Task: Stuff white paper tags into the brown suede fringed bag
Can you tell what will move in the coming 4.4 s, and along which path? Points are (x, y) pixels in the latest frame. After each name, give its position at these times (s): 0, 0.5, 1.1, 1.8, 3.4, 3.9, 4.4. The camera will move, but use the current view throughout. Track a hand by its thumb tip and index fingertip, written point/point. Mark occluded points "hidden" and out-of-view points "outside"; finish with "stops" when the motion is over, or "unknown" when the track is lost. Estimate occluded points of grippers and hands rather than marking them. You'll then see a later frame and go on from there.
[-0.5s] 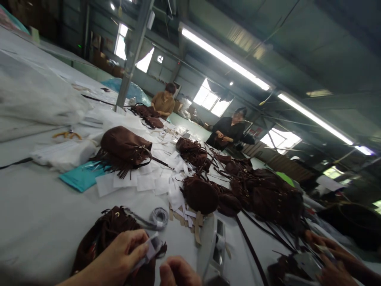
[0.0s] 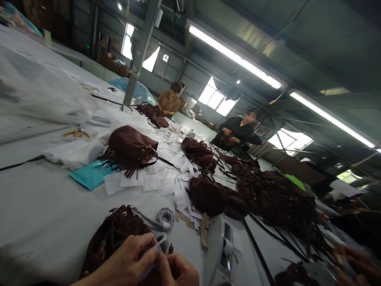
brown suede fringed bag: (112, 241) (112, 241) (112, 241) (131, 249) (127, 246) (127, 249) (127, 252)
plastic-wrapped bag strap: (154, 253) (152, 243) (129, 266) (84, 248) stops
left hand: (161, 248)/(156, 261) (164, 232)/(157, 247) (146, 238)/(143, 246) (108, 213)/(105, 217) (119, 212)/(114, 221) unknown

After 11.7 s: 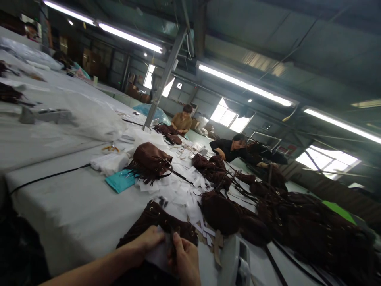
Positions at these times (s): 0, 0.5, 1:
white paper piece: (161, 249) (166, 238) (164, 238)
left hand: (170, 236)/(170, 242) (172, 230)/(173, 230) (171, 235)/(172, 233)
right hand: (175, 230)/(171, 247) (172, 241)/(169, 258) (173, 240)/(170, 242)

